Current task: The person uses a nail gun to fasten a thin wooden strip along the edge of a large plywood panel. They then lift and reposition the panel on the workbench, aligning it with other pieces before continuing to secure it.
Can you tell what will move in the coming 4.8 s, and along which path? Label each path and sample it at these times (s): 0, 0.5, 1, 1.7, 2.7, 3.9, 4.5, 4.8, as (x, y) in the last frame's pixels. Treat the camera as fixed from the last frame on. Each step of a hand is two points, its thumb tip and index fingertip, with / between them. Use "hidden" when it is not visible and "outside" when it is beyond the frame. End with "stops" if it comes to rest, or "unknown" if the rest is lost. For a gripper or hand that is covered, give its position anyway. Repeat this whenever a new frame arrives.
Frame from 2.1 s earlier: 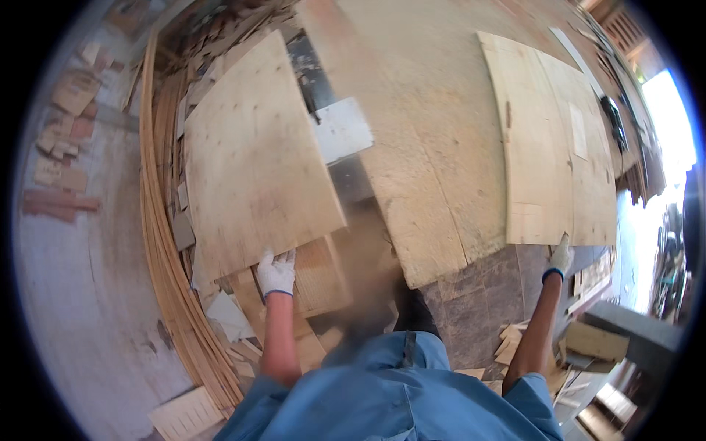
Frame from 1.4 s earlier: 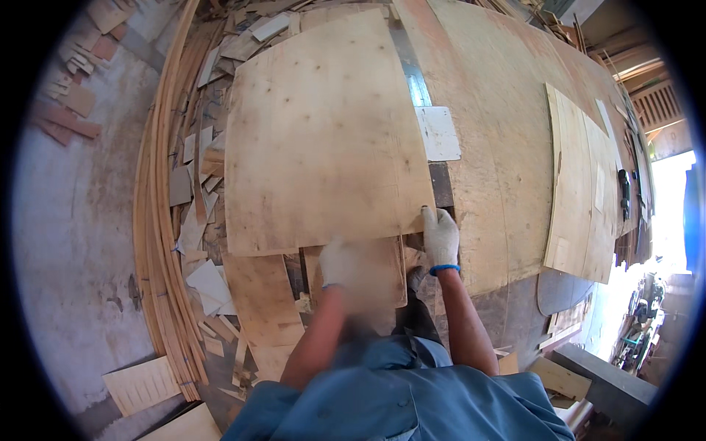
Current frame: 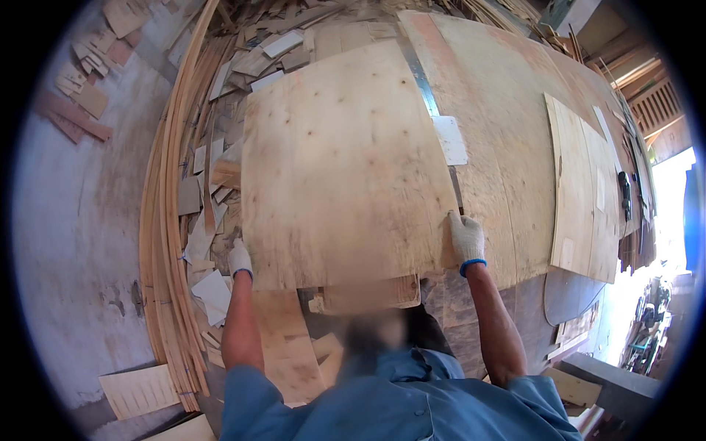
knotty plywood sheet: (344, 171) (380, 263) hidden hidden (356, 281) (420, 263) (423, 272) (435, 286)
pale patched plywood panel: (585, 190) (585, 190) (585, 190) (598, 198) (611, 185) stops
right hand: (457, 213)/(454, 227) (470, 287)/(471, 284) (562, 277)/(550, 276) (632, 249)/(626, 242) (490, 247)/(491, 244) (515, 326)/(509, 335) (510, 327)/(505, 327) (526, 329)/(517, 325)

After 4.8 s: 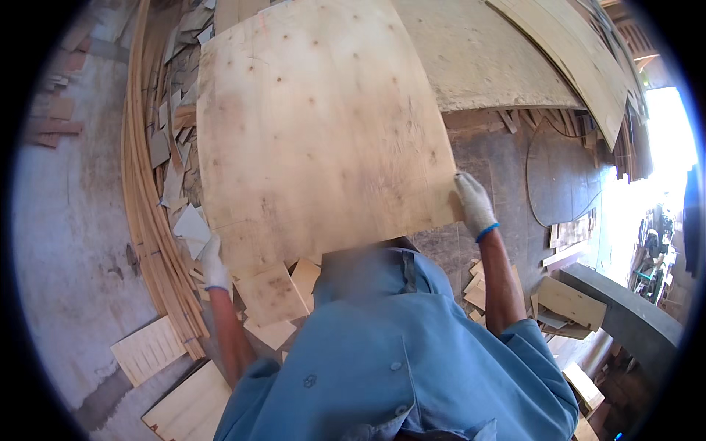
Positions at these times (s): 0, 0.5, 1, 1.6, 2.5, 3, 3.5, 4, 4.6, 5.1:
knotty plywood sheet: (320, 123) (331, 128) (326, 124) (316, 111) (318, 111) (325, 107) (319, 102) stops
left hand: (215, 235)/(221, 230) (155, 239)/(167, 226) (158, 237)/(170, 225) (171, 239)/(184, 227) (211, 236)/(218, 227) (221, 231)/(231, 226) (228, 229)/(234, 229) (231, 233)/(238, 231) stops
right hand: (461, 177)/(452, 176) (539, 147)/(490, 138) (529, 150)/(486, 145) (512, 163)/(478, 153) (468, 183)/(457, 175) (462, 176)/(449, 188) stops

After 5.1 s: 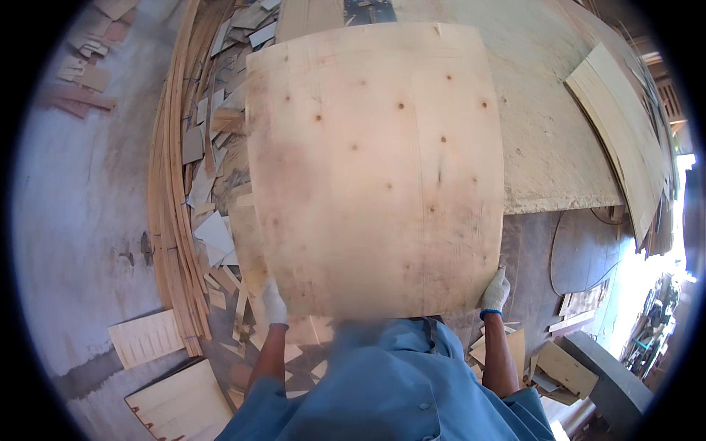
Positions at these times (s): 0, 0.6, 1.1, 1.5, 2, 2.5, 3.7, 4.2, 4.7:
knotty plywood sheet: (378, 165) (384, 184) (434, 185) (438, 176) (436, 182) (430, 170) (429, 172) (429, 163) (428, 158)
left hand: (270, 279)/(277, 277) (270, 289)/(280, 284) (310, 279)/(317, 277) (320, 278)/(330, 277) (327, 303)/(335, 297) (320, 288)/(329, 291) (320, 284)/(331, 283) (321, 275)/(331, 273) (317, 271)/(323, 270)
right hand: (503, 266)/(487, 274) (514, 269)/(498, 284) (548, 267)/(535, 280) (553, 259)/(540, 274) (552, 263)/(543, 277) (550, 256)/(539, 269) (550, 253)/(539, 267) (551, 247)/(539, 260) (550, 245)/(539, 260)

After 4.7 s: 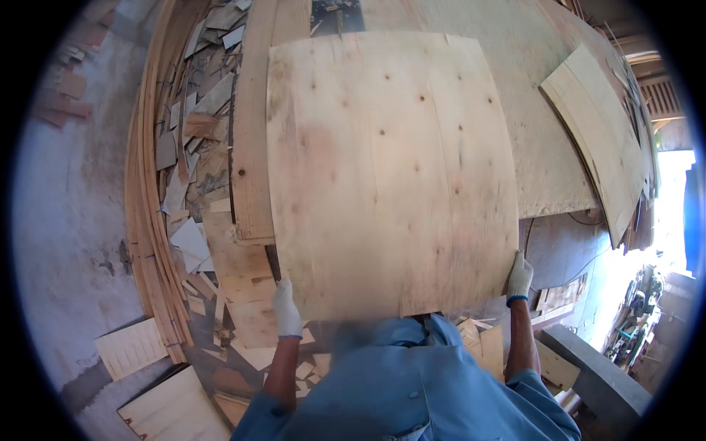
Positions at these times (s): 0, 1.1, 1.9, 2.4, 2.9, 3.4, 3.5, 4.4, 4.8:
knotty plywood sheet: (394, 169) (392, 141) (391, 139) (391, 139) (395, 133) (392, 125) (393, 120) (385, 105) (382, 101)
left hand: (287, 282)/(292, 280) (281, 245)/(292, 247) (292, 284)/(311, 275) (310, 271)/(319, 263) (310, 262)/(318, 254) (307, 248)/(321, 242) (307, 245)/(320, 239) (302, 231)/(311, 224) (296, 224)/(303, 221)
right hand: (520, 252)/(508, 266) (520, 214)/(508, 230) (482, 263)/(463, 262) (475, 253)/(463, 249) (476, 242)/(463, 236) (470, 231)/(453, 227) (465, 232)/(452, 227) (462, 223)/(443, 220) (452, 218)/(439, 211)

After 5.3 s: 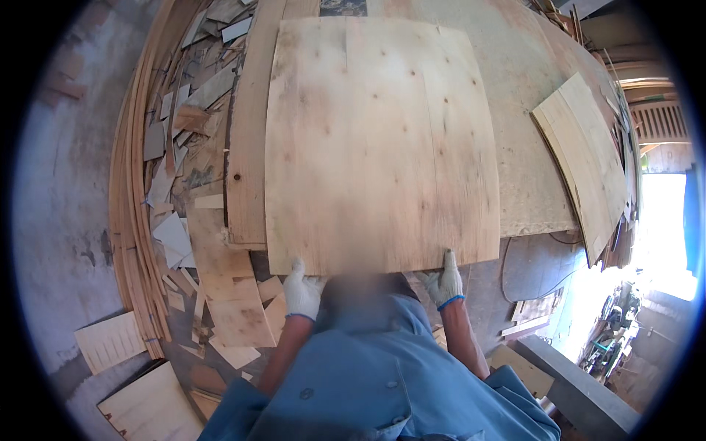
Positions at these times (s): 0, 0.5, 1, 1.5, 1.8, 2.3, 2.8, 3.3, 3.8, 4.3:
knotty plywood sheet: (382, 139) (380, 128) (380, 115) (379, 104) (379, 95) (379, 85) (377, 75) (376, 63) (374, 50) (372, 43)
left hand: (294, 256)/(303, 252) (293, 245)/(300, 242) (290, 226)/(296, 223) (289, 215)/(298, 215) (291, 202)/(302, 206) (301, 194)/(314, 203) (312, 192)/(317, 188) (295, 159)/(309, 171) (295, 134)/(306, 145) (295, 123)/(303, 133)
right hand: (443, 251)/(433, 244) (446, 241)/(432, 236) (446, 224)/(433, 219) (442, 216)/(430, 209) (447, 205)/(432, 201) (449, 189)/(437, 187) (451, 168)/(437, 168) (450, 149)/(436, 149) (448, 128)/(435, 131) (444, 114)/(434, 117)

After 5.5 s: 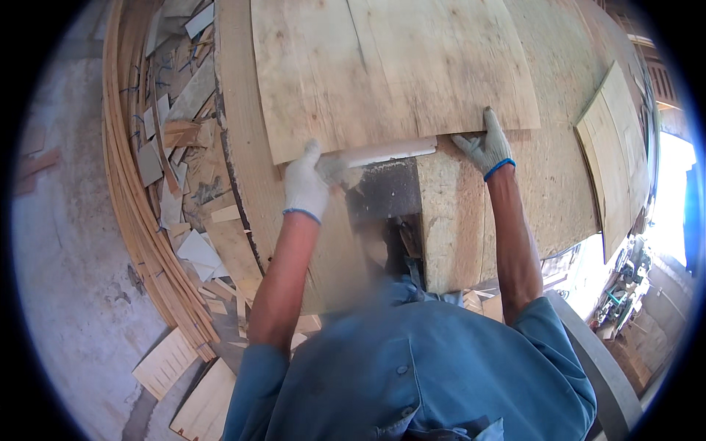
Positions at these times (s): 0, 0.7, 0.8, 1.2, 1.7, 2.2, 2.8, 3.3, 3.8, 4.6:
knotty plywood sheet: (392, 39) (387, 25) (388, 23) (381, 19) (381, 4) outside (488, 110) (503, 147) (503, 147) (492, 131)
narrow plywood strip: hidden hidden hidden hidden (304, 10) outside (286, 208) (318, 252) (406, 254) (610, 187)
left hand: (313, 142)/(321, 147) (307, 112)/(314, 119) (308, 109)/(314, 115) (304, 100)/(311, 104) (301, 78)/(307, 82) (258, 86)/(267, 87) (289, 307)/(293, 290) (321, 311)/(321, 294) (383, 338)/(386, 320) (446, 255)/(433, 244)
right hand: (488, 109)/(473, 107) (483, 83)/(471, 81) (482, 79)/(471, 79) (475, 67)/(467, 71) (472, 49)/(462, 51) (505, 48)/(495, 48) (526, 220)/(514, 222) (388, 269)/(378, 258) (432, 305)/(426, 293) (549, 225)/(553, 214)

